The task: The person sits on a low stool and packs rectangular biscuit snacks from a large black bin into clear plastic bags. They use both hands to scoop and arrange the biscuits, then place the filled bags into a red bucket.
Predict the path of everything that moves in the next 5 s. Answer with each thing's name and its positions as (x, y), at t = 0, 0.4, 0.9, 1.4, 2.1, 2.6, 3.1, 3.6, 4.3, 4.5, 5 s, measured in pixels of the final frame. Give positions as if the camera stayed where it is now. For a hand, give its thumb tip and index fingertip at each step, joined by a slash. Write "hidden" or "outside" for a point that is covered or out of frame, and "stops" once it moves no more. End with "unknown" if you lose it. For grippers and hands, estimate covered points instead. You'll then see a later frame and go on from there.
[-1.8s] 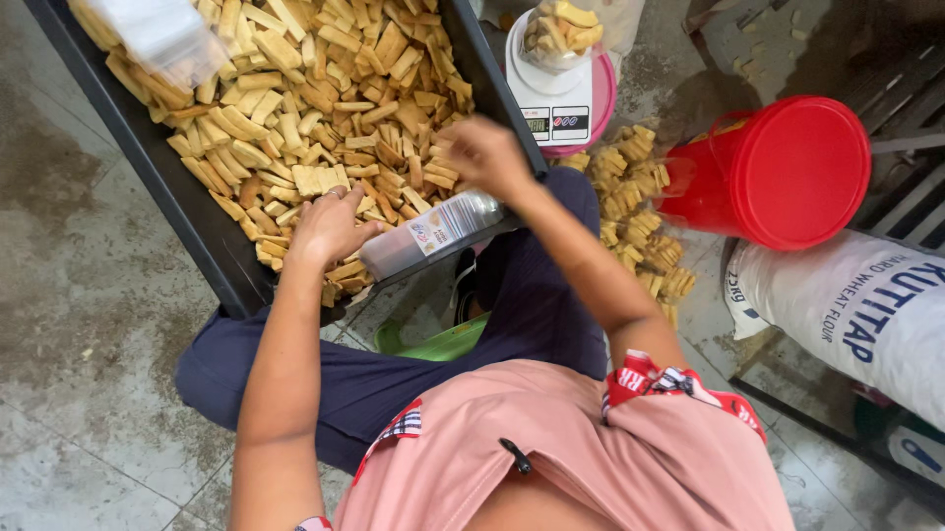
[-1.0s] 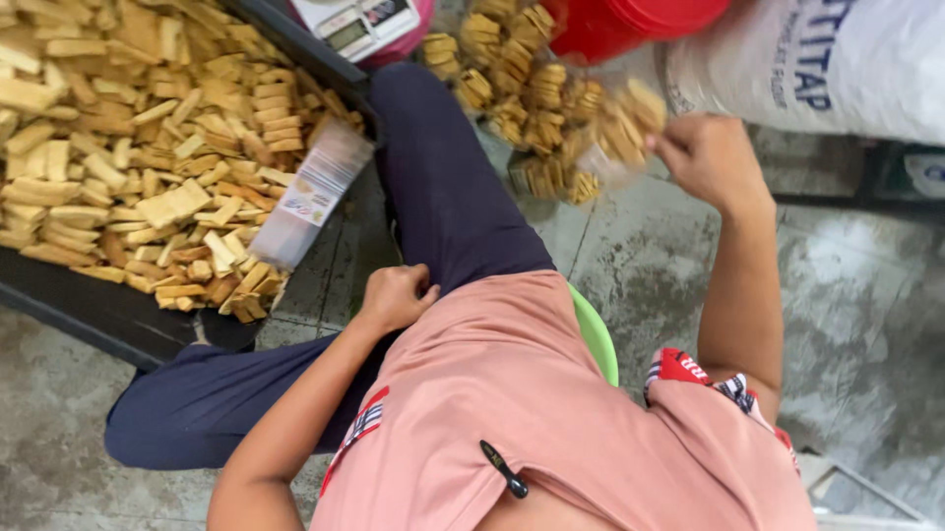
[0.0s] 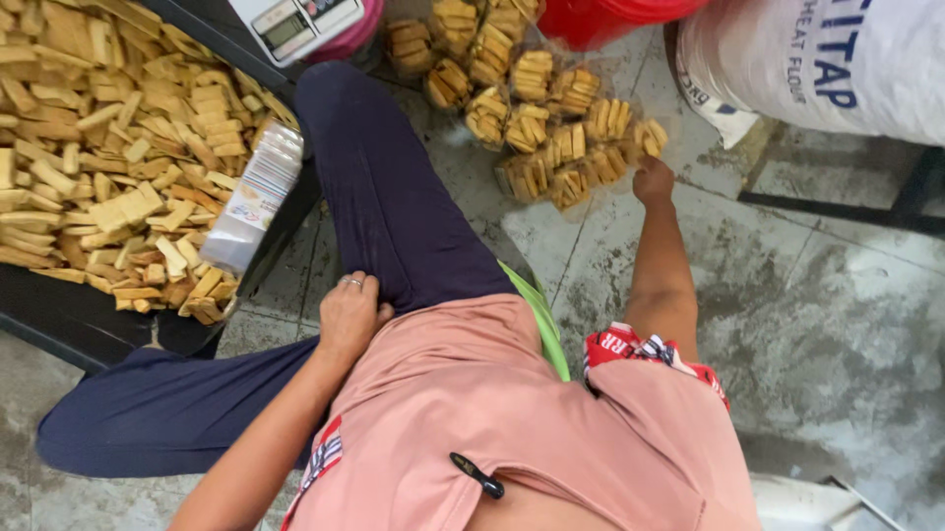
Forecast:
filled clear bag of biscuits: (644, 140) (582, 230) stops
small row of biscuits: hidden hidden hidden hidden hidden hidden (297, 122) (224, 158) (225, 170) (229, 170) (252, 167)
left hand: (385, 303)/(373, 289) (381, 288)/(376, 275) (409, 297)/(404, 293) (405, 311)/(404, 307) (397, 321)/(395, 311) (409, 316)/(400, 316) (315, 250)/(316, 239) (233, 171)/(221, 152) (235, 182)/(225, 168) (240, 183)/(229, 170) (257, 178)/(253, 168)
right hand: (637, 158)/(636, 143) (605, 105)/(619, 79) outside outside outside outside (293, 106)/(288, 80) (229, 143)/(218, 126) (240, 168)/(232, 148) (240, 166)/(233, 145) (264, 167)/(257, 152)

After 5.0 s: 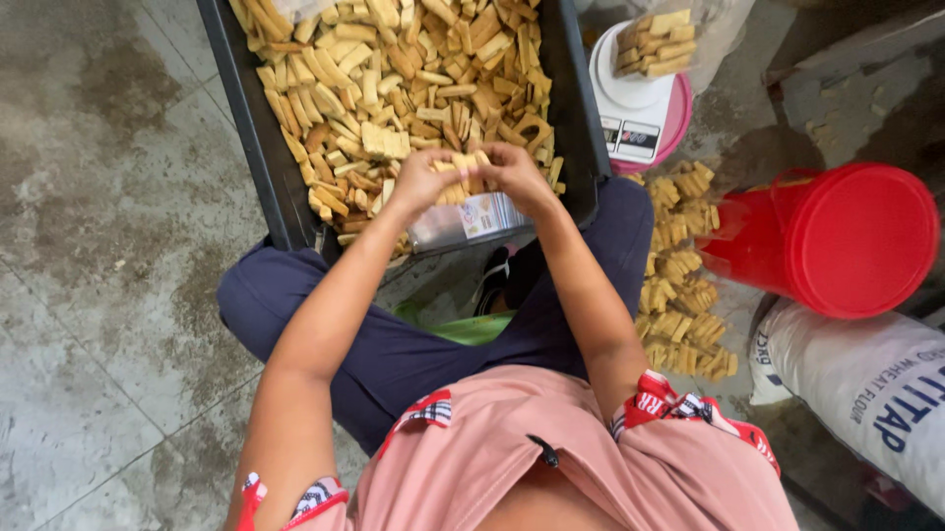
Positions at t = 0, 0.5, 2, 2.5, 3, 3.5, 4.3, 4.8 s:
filled clear bag of biscuits: (656, 44) (656, 44) (664, 50) (690, 42) (725, 42) (725, 42) (807, 371) (655, 326)
small row of biscuits: (465, 164) (457, 174) (449, 195) (440, 192) (432, 179) hidden hidden hidden
left hand: (467, 174)/(465, 165) (460, 179)/(447, 168) (463, 206)/(456, 180) (455, 200)/(450, 174) (448, 185)/(436, 153) (474, 171)/(457, 132) (422, 170)/(419, 154) (372, 172)/(376, 156)
right hand: (475, 170)/(471, 155) (461, 177)/(464, 164) (692, 54)/(681, 31) (752, 36)/(739, 13) (771, 56)/(775, 39) (616, 111)/(625, 83) (796, 391)/(796, 402) (641, 340)/(640, 346)

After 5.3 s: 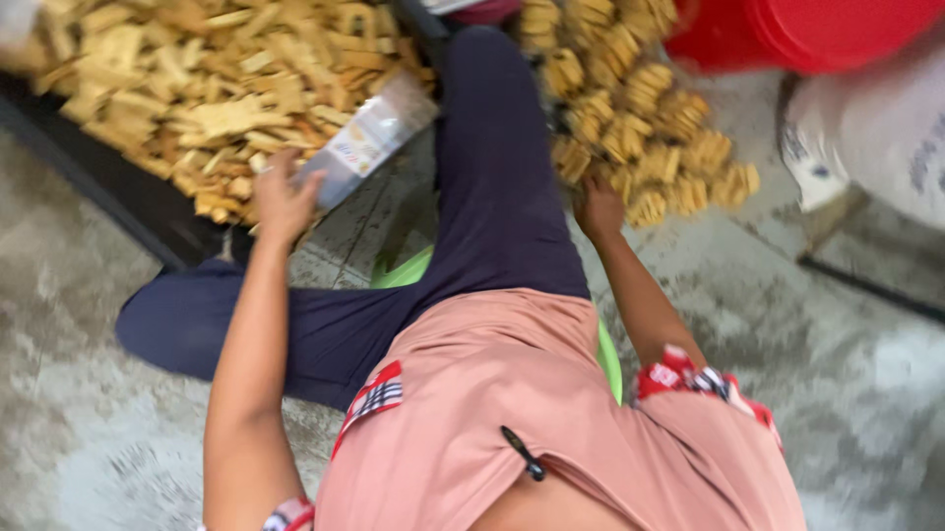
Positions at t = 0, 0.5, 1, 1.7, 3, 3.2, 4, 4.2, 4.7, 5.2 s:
filled clear bag of biscuits: (571, 159) (577, 209) hidden hidden hidden hidden hidden hidden hidden hidden
clear plastic bag with white label: hidden hidden (361, 170) (337, 199) (361, 239) (360, 239) (355, 156) (360, 150) (388, 160) (428, 195)
left hand: (321, 174)/(297, 154) (354, 157)/(335, 135) (360, 187)/(365, 182) (268, 127)/(304, 142) (358, 166)/(335, 167) (333, 173)/(317, 144) (319, 140)/(317, 97) (348, 141)/(326, 85) (448, 201)/(451, 155) (367, 230)/(351, 140)
right hand: (576, 196)/(583, 180) (590, 197)/(594, 181) (399, 208)/(383, 164) (292, 135)/(307, 154) (366, 134)/(357, 132) (367, 157)/(352, 116) (345, 117)/(336, 96) (365, 119)/(350, 92) (344, 176)/(322, 143) (377, 175)/(372, 145)

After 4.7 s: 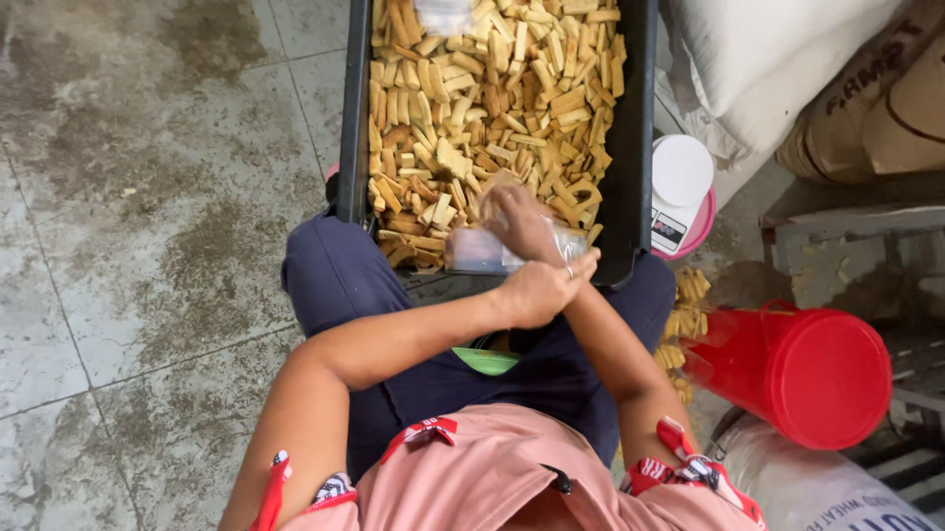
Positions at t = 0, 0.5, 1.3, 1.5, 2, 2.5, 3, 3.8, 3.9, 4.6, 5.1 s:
clear plastic bag with white label: (534, 236) (591, 283) (575, 295) (568, 282) (510, 128) (429, 43) (453, 55) (516, 153) (518, 158) (522, 186) (506, 155)
handful of rectangular biscuits: hidden hidden hidden hidden hidden hidden (547, 153) (554, 164) (535, 174) (473, 192) (461, 157)
left hand: (558, 291)/(587, 264) (556, 279)/(588, 221) (566, 245)/(585, 221) (562, 224)/(580, 205) (419, 88)/(470, 78) (301, 47)/(348, 21) (328, 45)/(372, 24) (430, 101)/(474, 75) (443, 110)/(484, 82) (462, 147)/(501, 112) (449, 129)/(479, 86)
right hand: (487, 223)/(493, 194) (544, 244)/(545, 223) (533, 253)/(527, 230) (546, 238)/(545, 205) (681, 138)/(667, 135) (453, 89)/(448, 72) (539, 149)/(539, 136) (568, 171)/(563, 137) (558, 176)/(552, 159) (506, 217)/(472, 185) (496, 183)/(474, 164)

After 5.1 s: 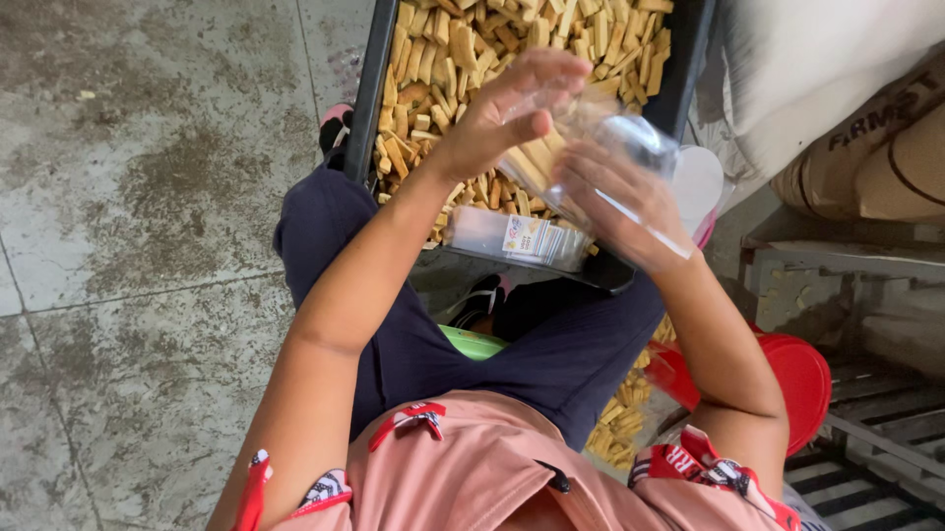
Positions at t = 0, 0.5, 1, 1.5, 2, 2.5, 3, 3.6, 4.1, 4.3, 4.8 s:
clear plastic bag with white label: (594, 165) (563, 70) (566, 60) (575, 64) (586, 81) (593, 81) (579, 105) (597, 159) (568, 74) (584, 69) (580, 60)
handful of rectangular biscuits: (537, 153) (493, 70) (492, 60) (492, 70) (501, 77) (508, 82) (506, 103) hidden hidden hidden hidden
handful of rectangular biscuits: hidden hidden hidden hidden hidden (519, 161) (682, 166) (540, 154) (504, 71) stops
left hand: (546, 126)/(581, 83) (440, 27)/outside (456, 14)/outside (464, 22)/(478, 6) (481, 25)/(494, 27) (480, 32)/(505, 16) (496, 58)/(522, 13) (533, 121)/(578, 69) (463, 33)/(501, 2) (469, 34)/outside (464, 23)/outside
right hand: (567, 189)/(552, 166) (542, 135)/(529, 121) (538, 122)/(534, 131) (544, 147)/(546, 141) (572, 154)/(575, 136) (506, 177)/(525, 164) (701, 176)/(716, 162) (561, 175)/(557, 144) (594, 138)/(585, 125) (541, 146)/(542, 137) (553, 93)/(552, 87)

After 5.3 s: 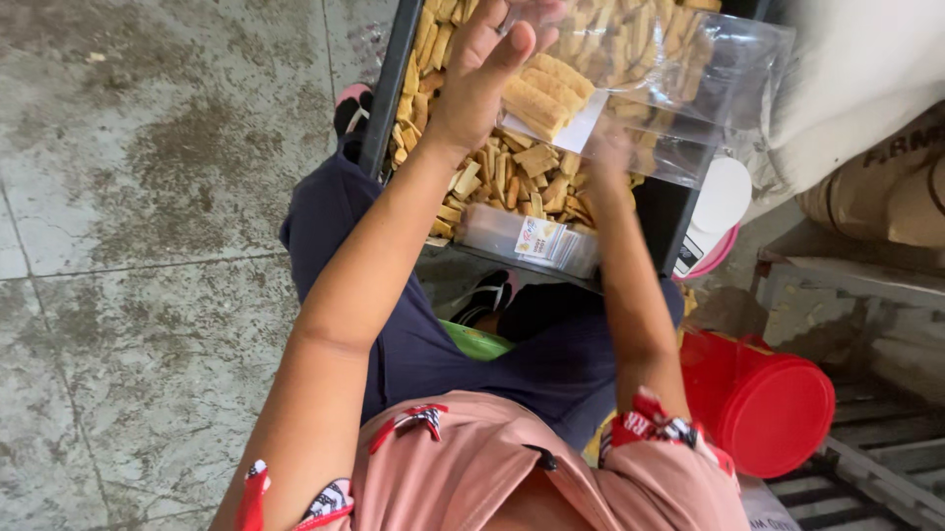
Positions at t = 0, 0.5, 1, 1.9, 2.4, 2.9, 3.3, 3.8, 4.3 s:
clear plastic bag with white label: (635, 91) (631, 175) (625, 226) (729, 364) (704, 363) (718, 378) (710, 371) (701, 351) (622, 108)
handful of rectangular biscuits: (546, 96) (562, 159) hidden hidden hidden hidden hidden hidden hidden
handful of rectangular biscuits: hidden (618, 209) (561, 214) (615, 282) (596, 308) (599, 322) (597, 327) (604, 286) (535, 96)
left hand: (519, 44)/outside (572, 112)/(602, 71) (571, 150)/(626, 112) (593, 344)/(656, 218) (551, 341)/(612, 218) (576, 368)/(636, 242) (570, 386)/(642, 258) (587, 371)/(648, 241) (470, 75)/(515, 10)
right hand: (590, 116)/(589, 108) (646, 220)/(646, 197) (571, 262)/(565, 225) (657, 318)/(741, 301) (639, 358)/(739, 323) (701, 326)/(722, 303) (709, 307)/(701, 285) (684, 287)/(676, 260) (778, 139)/(782, 125)

